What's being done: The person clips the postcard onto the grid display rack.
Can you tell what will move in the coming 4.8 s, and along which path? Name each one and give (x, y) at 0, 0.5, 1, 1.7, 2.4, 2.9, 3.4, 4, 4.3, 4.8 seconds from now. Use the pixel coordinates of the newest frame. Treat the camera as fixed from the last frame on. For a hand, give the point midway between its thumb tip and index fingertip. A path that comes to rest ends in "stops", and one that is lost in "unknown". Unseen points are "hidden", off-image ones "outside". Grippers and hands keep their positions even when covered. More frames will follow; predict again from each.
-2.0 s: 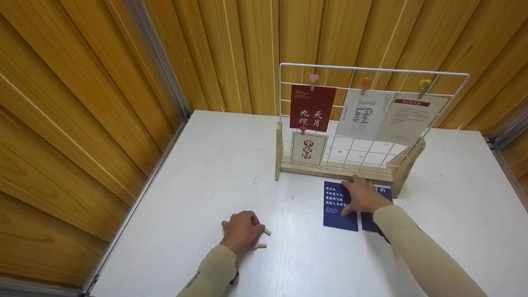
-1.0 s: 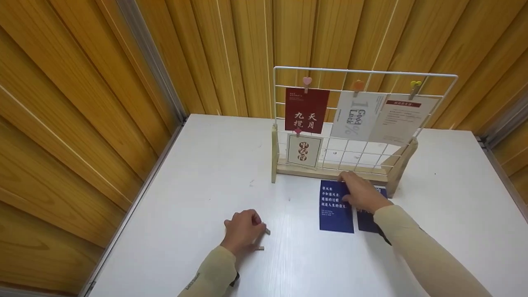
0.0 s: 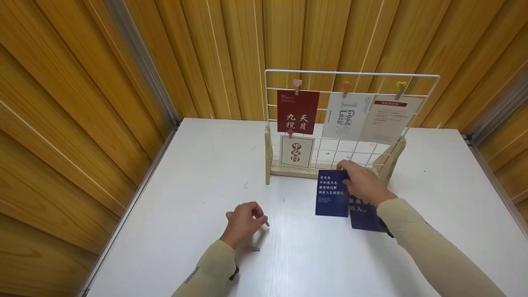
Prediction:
blue postcard with small white text: (332, 193) (329, 180) (331, 164) (330, 155) stops
small clothespin with pale gray-green heart: (266, 223) (268, 220) (266, 220) (264, 220) (266, 217) (281, 198) (297, 172) (309, 145) hidden hidden
left hand: (269, 220) (271, 218) (270, 218) (268, 218) (270, 216) (284, 196) (302, 171) (316, 148) (322, 144) (326, 145)
right hand: (344, 178) (344, 172) (349, 161) (350, 148) (351, 147) stops

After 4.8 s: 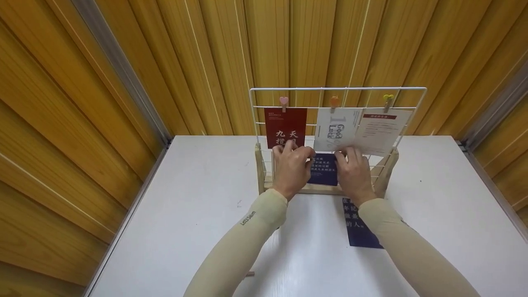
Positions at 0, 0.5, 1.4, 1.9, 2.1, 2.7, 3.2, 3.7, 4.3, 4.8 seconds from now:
left hand: (318, 161) (324, 157) (325, 153) (326, 152) (326, 152) (326, 154) (319, 160) (308, 167) (286, 190) (265, 213)
right hand: (342, 158) (343, 158) (343, 158) (343, 159) (343, 159) (343, 160) (347, 161) (360, 165) (373, 179) (369, 197)

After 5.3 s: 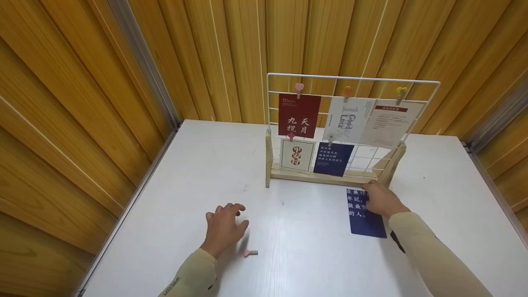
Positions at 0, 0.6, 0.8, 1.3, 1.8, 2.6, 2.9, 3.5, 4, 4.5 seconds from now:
blue postcard with large white text: (365, 212) (364, 214) (362, 216) (363, 219) (361, 219) (362, 211) (364, 203) (364, 200) (366, 192) (370, 174)
small clothespin with pink heart: (251, 252) (253, 253) (253, 252) (256, 248) (255, 240) (256, 234) (258, 234) (262, 230) (268, 216) (269, 210)
left hand: (251, 218) (252, 250) (254, 254) (256, 253) (256, 245) (259, 233) (261, 233) (265, 230) (271, 217) (273, 211)
right hand: (369, 198) (366, 205) (365, 206) (365, 210) (364, 209) (373, 196) (377, 190) (379, 187) (382, 184) (388, 171)

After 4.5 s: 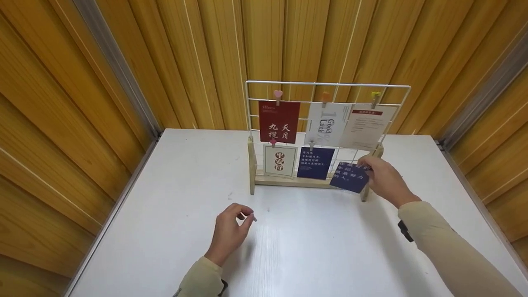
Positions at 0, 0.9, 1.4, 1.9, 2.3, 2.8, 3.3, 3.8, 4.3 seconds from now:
blue postcard with large white text: (350, 177) (350, 166) (348, 163) (349, 163) (349, 163) (350, 164) stops
small clothespin with pink heart: (254, 218) (254, 217) (256, 214) (280, 193) (306, 179) hidden hidden hidden (358, 149)
left hand: (258, 218) (258, 217) (260, 213) (285, 193) (310, 179) (339, 161) (353, 155) (356, 153) (359, 153)
right hand: (368, 172) (370, 159) stops

